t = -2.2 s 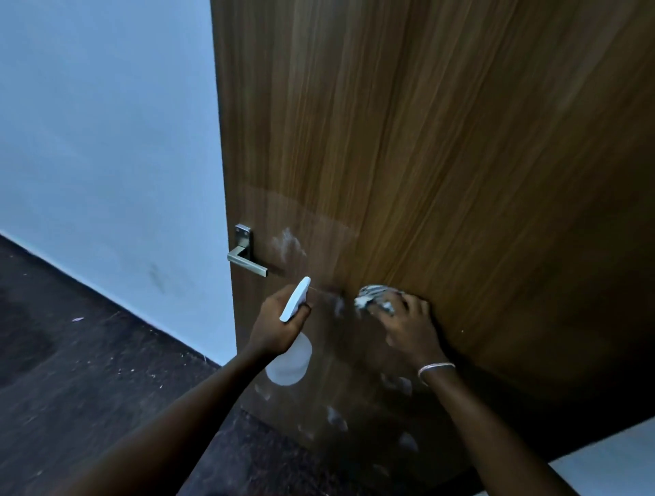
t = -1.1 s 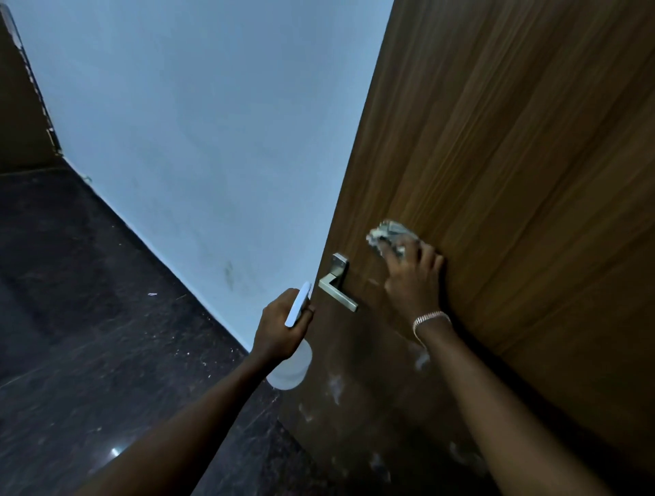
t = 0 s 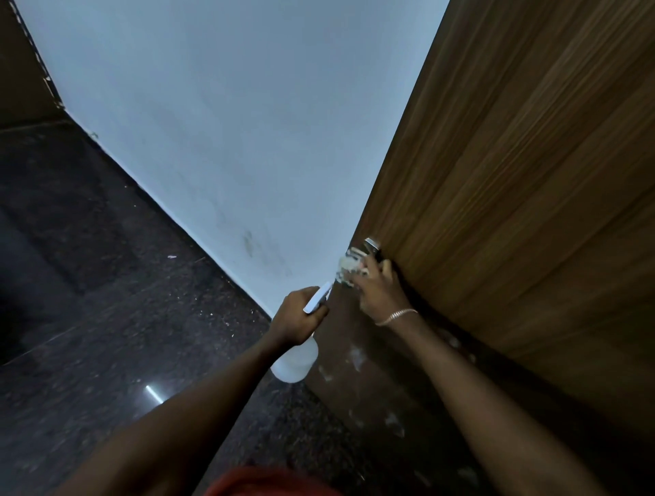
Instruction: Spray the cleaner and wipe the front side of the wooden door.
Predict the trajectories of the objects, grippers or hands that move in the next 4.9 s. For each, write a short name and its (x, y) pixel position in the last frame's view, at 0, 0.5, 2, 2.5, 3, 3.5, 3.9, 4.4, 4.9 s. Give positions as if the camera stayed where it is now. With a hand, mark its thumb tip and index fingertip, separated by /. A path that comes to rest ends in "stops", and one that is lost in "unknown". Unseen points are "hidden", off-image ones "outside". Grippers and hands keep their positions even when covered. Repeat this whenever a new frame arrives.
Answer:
white spray bottle: (301, 343) (288, 320) (285, 300) (271, 295) (266, 298) (273, 304) (263, 303) (273, 303) (327, 328)
checkered cleaning cloth: (352, 267) (348, 263) (370, 263) (388, 261) (373, 308) (367, 221) (356, 258) (346, 293) (447, 324)
left hand: (323, 305)/(320, 312) (312, 280)/(307, 288) (310, 265)/(306, 273) (293, 262)/(287, 268) (289, 263)/(283, 270) (299, 269)/(293, 276) (288, 267)/(285, 273) (302, 271)/(298, 277) (357, 311)/(359, 308)
right hand: (369, 296)/(350, 282) (357, 287)/(356, 288) (384, 269)/(380, 264) (403, 272)/(397, 261) (394, 322)/(388, 306) (382, 235)/(378, 225) (331, 273)/(330, 268) (362, 305)/(365, 304) (462, 352)/(457, 328)

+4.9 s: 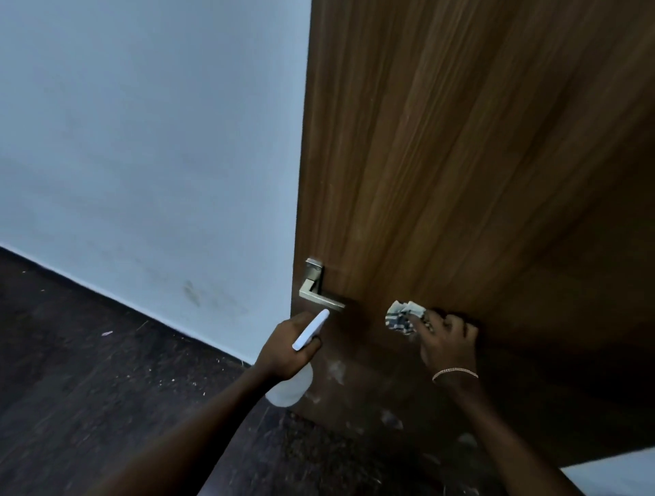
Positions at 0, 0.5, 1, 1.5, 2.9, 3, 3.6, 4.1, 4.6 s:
white spray bottle: (295, 366) (337, 392) (316, 370) (335, 355) (436, 393) (442, 397) (476, 408) (470, 409) (436, 414)
checkered cleaning cloth: (405, 317) (500, 355) (403, 365) (436, 356) (576, 423) (634, 409) (613, 391) (578, 395) (602, 435)
left hand: (320, 337)/(320, 333) (369, 368)/(362, 367) (344, 355)/(345, 351) (360, 338)/(355, 342) (474, 382)/(468, 384) (481, 386)/(475, 388) (514, 393)/(510, 397) (501, 384)/(501, 384) (467, 388)/(465, 392)
right hand: (426, 338)/(415, 317) (498, 368)/(516, 357) (407, 377)/(416, 358) (434, 369)/(450, 356) (563, 424)/(572, 418) (617, 410)/(637, 410) (601, 407)/(622, 395) (578, 414)/(590, 397) (595, 433)/(621, 436)

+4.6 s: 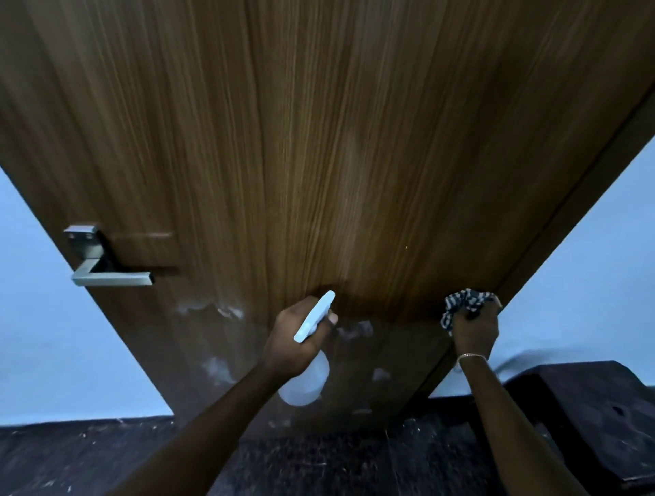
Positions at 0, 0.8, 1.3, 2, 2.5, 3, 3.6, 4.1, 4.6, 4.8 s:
white spray bottle: (306, 358) (342, 428) (309, 435) (298, 434) (263, 441) (223, 466) (203, 472) (173, 464) (157, 472) (165, 476)
checkered cleaning cloth: (467, 307) (473, 311) (402, 347) (342, 316) (278, 354) (256, 353) (266, 325) (175, 358) (198, 372) (165, 347)
left hand: (331, 314)/(330, 318) (367, 391)/(358, 408) (323, 396)/(318, 407) (309, 393)/(304, 409) (263, 402)/(263, 404) (223, 419)/(224, 429) (199, 424)/(203, 445) (158, 420)/(161, 442) (141, 431)/(144, 452) (151, 435)/(153, 454)
right hand: (461, 307)/(480, 300) (470, 316)/(480, 308) (404, 351)/(401, 338) (345, 325)/(341, 308) (293, 359)/(275, 349) (272, 362)/(253, 350) (275, 336)/(262, 318) (197, 363)/(175, 354) (217, 383)/(195, 375) (180, 360)/(166, 343)

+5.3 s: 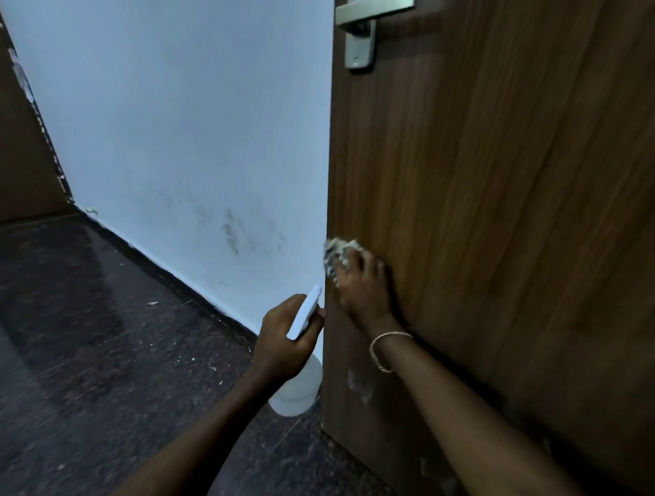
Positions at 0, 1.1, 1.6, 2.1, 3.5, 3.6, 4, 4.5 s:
white spray bottle: (298, 363) (363, 396) (426, 442) (478, 466) outside outside outside outside
checkered cleaning cloth: (341, 259) (528, 305) outside outside outside outside outside outside
left hand: (319, 309)/(314, 322) (404, 353)/(399, 356) (476, 404)/(474, 404) (532, 431)/(529, 440) outside outside outside outside
right hand: (352, 275)/(343, 258) (538, 331)/(527, 297) outside outside outside outside outside outside

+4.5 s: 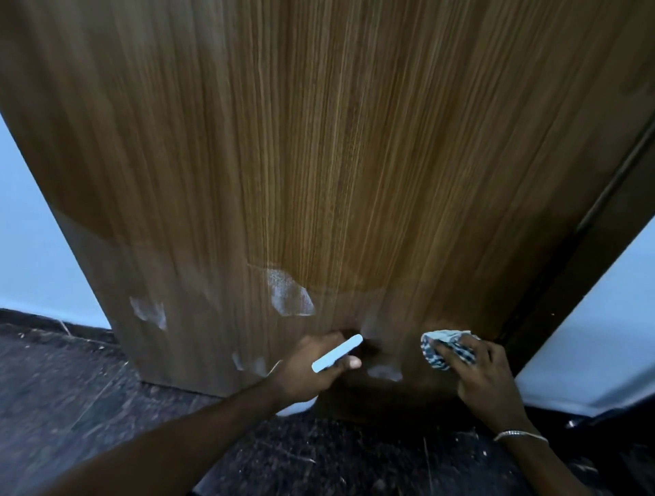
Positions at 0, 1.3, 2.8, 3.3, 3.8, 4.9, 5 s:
white spray bottle: (310, 384) (211, 400) (92, 386) (59, 374) (35, 371) (15, 386) (18, 386)
checkered cleaning cloth: (447, 349) (326, 276) (243, 294) (154, 305) (120, 296) (126, 328) (156, 336)
left hand: (358, 356)/(344, 359) (244, 365)/(253, 352) (128, 338)/(132, 332) (78, 313)/(77, 325) (54, 309)/(54, 321) (39, 329)/(34, 344) (42, 332)/(39, 345)
right hand: (467, 376)/(440, 343) (326, 290)/(323, 258) (255, 310)/(232, 278) (174, 317)/(152, 298) (139, 310)/(120, 293) (140, 334)/(131, 325) (169, 341)/(163, 334)

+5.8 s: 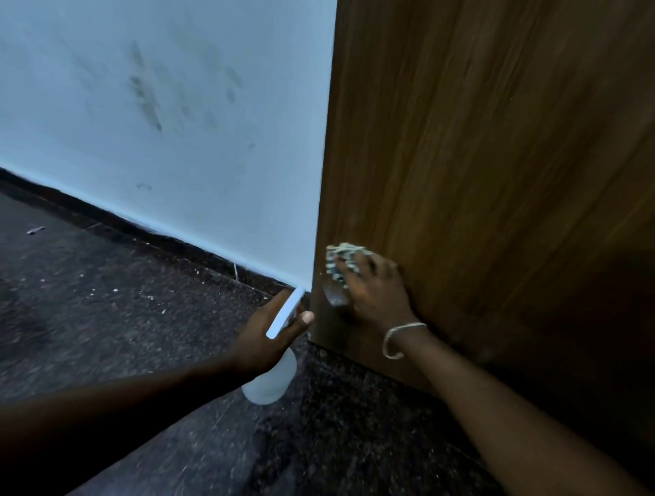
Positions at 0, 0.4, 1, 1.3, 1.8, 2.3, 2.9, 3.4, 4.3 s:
white spray bottle: (273, 356) (282, 368) (278, 357) (292, 369) (321, 387) (319, 387) (304, 387) (344, 397) (390, 431)
checkered cleaning cloth: (345, 262) (332, 277) (317, 316) (364, 363) (430, 356) (429, 305) (349, 313) (457, 319) (553, 425)
left hand: (311, 313)/(309, 304) (322, 330)/(312, 333) (311, 321)/(313, 303) (334, 335)/(326, 338) (371, 364)/(359, 362) (372, 371)/(360, 358) (351, 367)/(361, 348) (393, 383)/(384, 374) (462, 424)/(432, 418)
right hand: (353, 273)/(346, 257) (338, 292)/(328, 277) (319, 345)/(314, 338) (366, 368)/(366, 368) (440, 385)/(424, 353) (429, 321)/(426, 293) (357, 331)/(347, 313) (465, 340)/(453, 315) (560, 448)/(553, 422)

